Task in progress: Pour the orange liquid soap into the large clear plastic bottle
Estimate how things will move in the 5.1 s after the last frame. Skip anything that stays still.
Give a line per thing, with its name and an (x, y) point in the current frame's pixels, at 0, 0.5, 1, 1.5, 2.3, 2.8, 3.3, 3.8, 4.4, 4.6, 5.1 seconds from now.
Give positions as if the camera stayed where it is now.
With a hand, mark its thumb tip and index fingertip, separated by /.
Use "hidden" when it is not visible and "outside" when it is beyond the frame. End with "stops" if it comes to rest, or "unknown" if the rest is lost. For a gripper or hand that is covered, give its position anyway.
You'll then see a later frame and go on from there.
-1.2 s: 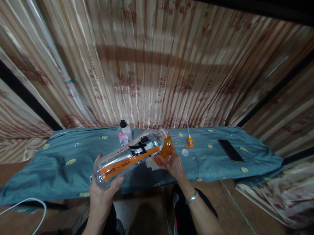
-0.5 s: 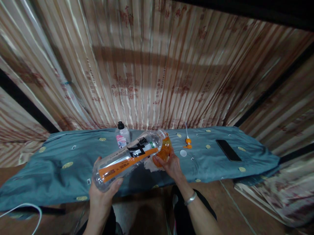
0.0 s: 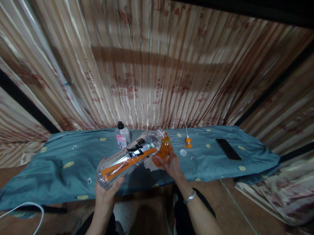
left hand: (121, 173)/(108, 159) (121, 172)/(111, 160) (119, 168)/(118, 163) (119, 169)/(118, 163) (120, 175)/(112, 164) (128, 181)/(106, 164) (127, 181)/(106, 164) (124, 181)/(104, 164) (122, 180)/(98, 163) (122, 178)/(98, 163) (123, 176)/(98, 162)

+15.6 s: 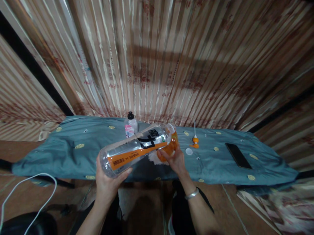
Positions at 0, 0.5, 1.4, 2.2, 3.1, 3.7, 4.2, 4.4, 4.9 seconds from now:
left hand: (131, 166)/(112, 154) (131, 165)/(110, 150) (132, 165)/(111, 150) (131, 166)/(110, 153) (131, 164)/(109, 148) stops

